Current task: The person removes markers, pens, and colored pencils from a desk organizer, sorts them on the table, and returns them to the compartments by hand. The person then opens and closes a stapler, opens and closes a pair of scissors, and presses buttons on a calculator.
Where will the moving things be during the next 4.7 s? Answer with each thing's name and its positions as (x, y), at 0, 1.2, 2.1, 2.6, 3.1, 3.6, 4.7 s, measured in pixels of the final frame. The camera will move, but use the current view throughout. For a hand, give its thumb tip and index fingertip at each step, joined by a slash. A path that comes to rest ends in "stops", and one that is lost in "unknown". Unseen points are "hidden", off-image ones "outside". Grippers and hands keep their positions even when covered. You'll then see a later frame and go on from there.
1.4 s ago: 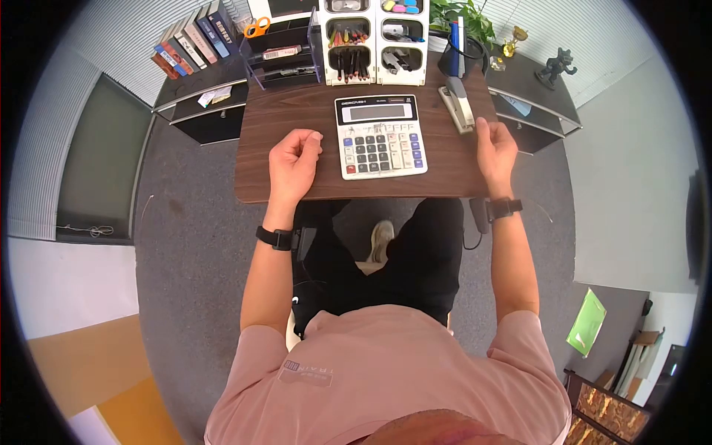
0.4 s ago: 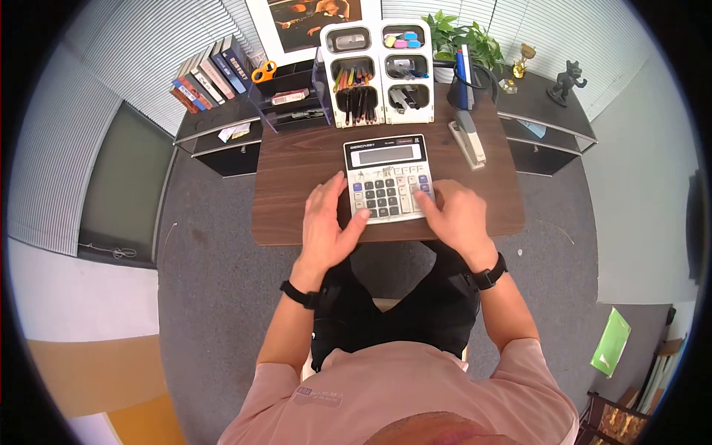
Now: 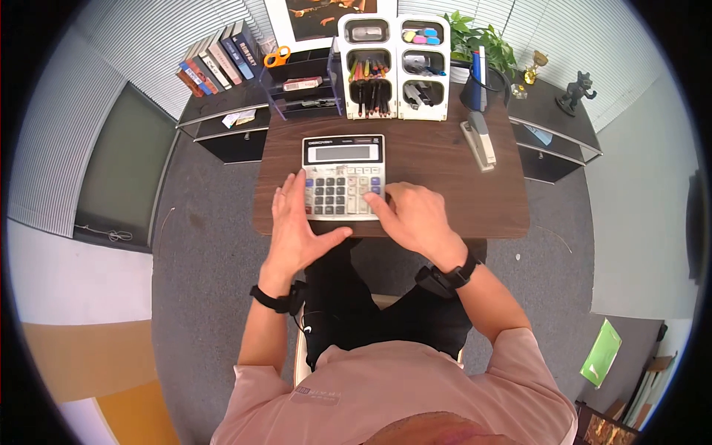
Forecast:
white desktop calculator: (344, 178) (311, 172) stops
left hand: (343, 229)/(299, 172) (316, 203)/(265, 168) (244, 175)/(251, 168) (256, 185)/(265, 174) (252, 192)/(259, 174) (261, 177)/(263, 168) (267, 174)/(273, 165)
right hand: (369, 198)/(393, 209) (489, 176)/(486, 199) (488, 173)/(488, 194) (485, 172)/(491, 196) (488, 175)/(490, 198) (480, 179)/(482, 199) (473, 184)/(481, 204)

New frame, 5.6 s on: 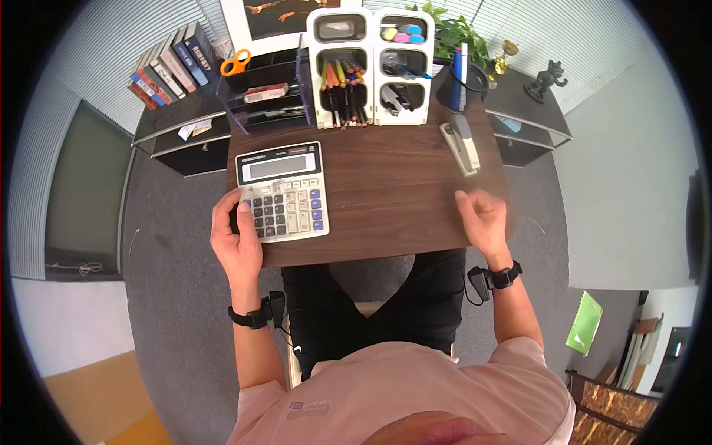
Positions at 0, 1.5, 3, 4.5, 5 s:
bunch of red, blue, white and black markers: (459, 73) (459, 73) (499, 53) (410, 196) (406, 191)
right hand: (457, 192)/(464, 212) (495, 129)/(501, 127) (498, 31)/(508, 35) (410, 226)/(427, 205) (402, 228)/(417, 226)

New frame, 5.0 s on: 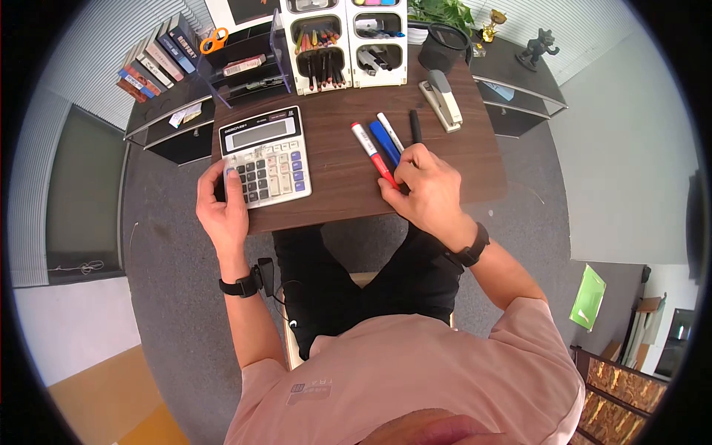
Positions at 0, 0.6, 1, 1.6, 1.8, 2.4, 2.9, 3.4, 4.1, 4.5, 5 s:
white desktop calculator: (265, 158) (265, 158) (265, 158) (265, 158) (265, 158) (265, 158) (265, 158) (265, 158) (263, 157) (256, 150) (254, 141)
bunch of red, blue, white and black markers: (387, 148) (401, 139) stops
left hand: (230, 173)/(224, 164) (230, 173)/(224, 164) (230, 172)/(224, 163) (229, 173)/(223, 164) (231, 172)/(225, 164) (232, 175)/(222, 164) (232, 172)/(218, 161) (346, 196)/(346, 184) (305, 196)/(234, 160) (296, 190)/(222, 150) (282, 177)/(216, 138)
right hand: (386, 184)/(401, 182) (398, 166)/(411, 129) (416, 147)/(446, 115) (443, 126)/(457, 123) (444, 132)/(460, 128) (482, 127)/(475, 142) (480, 127)/(476, 142) (471, 129)/(469, 135) (338, 214)/(334, 170) (294, 209)/(297, 155) (359, 152)/(355, 122)

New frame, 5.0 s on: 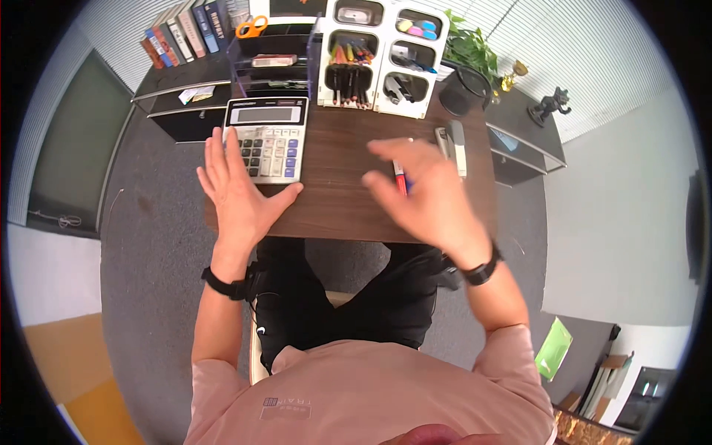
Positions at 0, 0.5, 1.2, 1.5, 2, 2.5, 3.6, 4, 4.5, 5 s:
pair of white markers: (395, 88) (396, 91) (393, 88) (397, 83) (399, 167) (383, 185) stops
pair of slim black and white markers: hidden hidden hidden hidden (403, 88) (403, 88) (405, 92) (404, 157) (400, 170) (400, 170)
left hand: (284, 184)/(230, 128) (312, 196)/(312, 194) (313, 196)/(312, 194) (312, 195)/(311, 193) (313, 196)/(311, 194) (330, 202)/(330, 192) (376, 232)/(375, 200) (377, 234)/(380, 197) (377, 232)/(380, 198) (375, 231)/(375, 201)
right hand: (373, 179)/(375, 148) (408, 113)/(406, 92) (401, 107)/(392, 99) (415, 103)/(406, 92) (419, 203)/(416, 189) (397, 213)/(397, 197) (419, 110)/(411, 97) (413, 196)/(410, 179) (420, 163)/(423, 148) (473, 107)/(473, 100)

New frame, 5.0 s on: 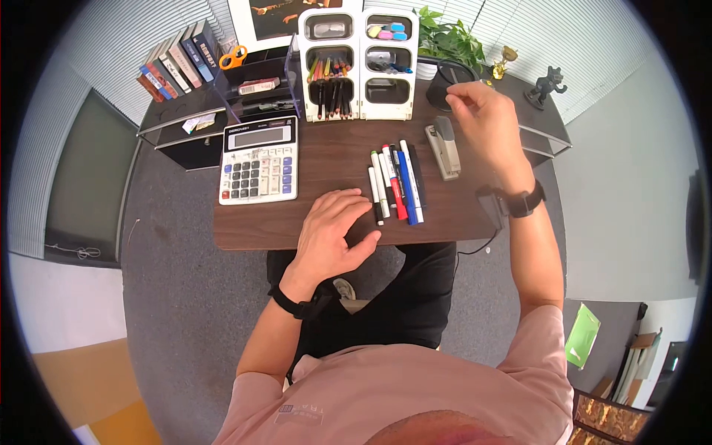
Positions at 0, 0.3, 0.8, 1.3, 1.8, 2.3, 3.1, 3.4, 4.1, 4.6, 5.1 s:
bunch of red, blue, white and black markers: (407, 185) (407, 185) (407, 185) (407, 185) (407, 185) (407, 185) (367, 186) (362, 184) stops
pair of white markers: (378, 190) (378, 190) (378, 190) (378, 190) (378, 190) (378, 190) (342, 181) (338, 172) (330, 170) stops
pair of slim black and white markers: (393, 170) (393, 170) (393, 170) (393, 170) (393, 170) (393, 170) (355, 178) (350, 173) (344, 172) stops
bunch of gray, blue and black pens: (388, 62) (388, 62) (383, 60) (418, 124) (422, 175) (424, 174) (388, 166) (388, 161) (385, 170) stops
left hand: (372, 235)/(369, 206) (370, 233)/(368, 207) (371, 232)/(366, 207) (369, 231)/(367, 206) (371, 235)/(369, 208) (375, 235)/(372, 206) (357, 209)/(346, 183) (360, 207)/(346, 187) (356, 206)/(346, 190) (341, 203)/(339, 189) (343, 207)/(338, 186)
right hand: (452, 99)/(452, 92) (417, 92)/(417, 66) (382, 78)/(383, 67) (436, 151)/(439, 138) (421, 207)/(428, 195) (441, 194)/(445, 188) (381, 205)/(390, 183) (375, 217)/(371, 192) (419, 198)/(419, 182) (419, 199)/(418, 192) (418, 197)/(418, 193)

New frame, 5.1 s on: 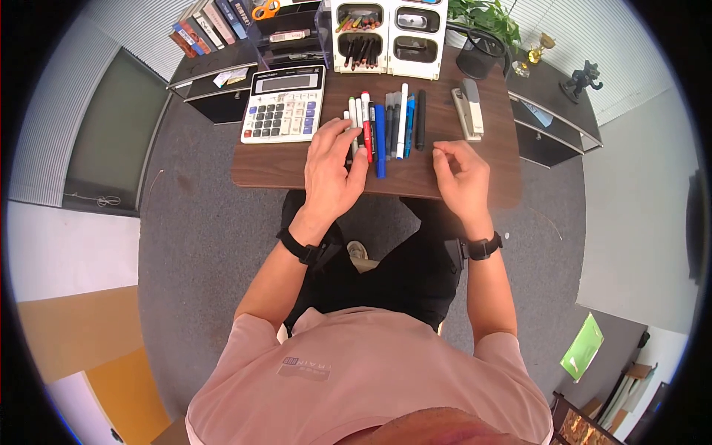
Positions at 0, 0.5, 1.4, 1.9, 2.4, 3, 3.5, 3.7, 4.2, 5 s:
pair of white markers: (350, 115) (343, 115) (341, 110) (341, 107) (340, 128) stops
blue highlighters: outside outside outside outside outside outside outside outside outside (444, 12)
left hand: (361, 151)/(357, 131) (389, 177)/(385, 136) (386, 171)/(384, 129) (377, 166)/(373, 120) (331, 153)/(325, 162) stops
right hand: (437, 151)/(437, 147) (438, 152)/(438, 147) (438, 153)/(438, 148) (438, 153)/(438, 148) (438, 153)/(438, 149) (448, 153)/(444, 147) (521, 41)/(521, 37) (481, 10)/(481, 3) (430, 4)/outside (468, 28)/(466, 2)

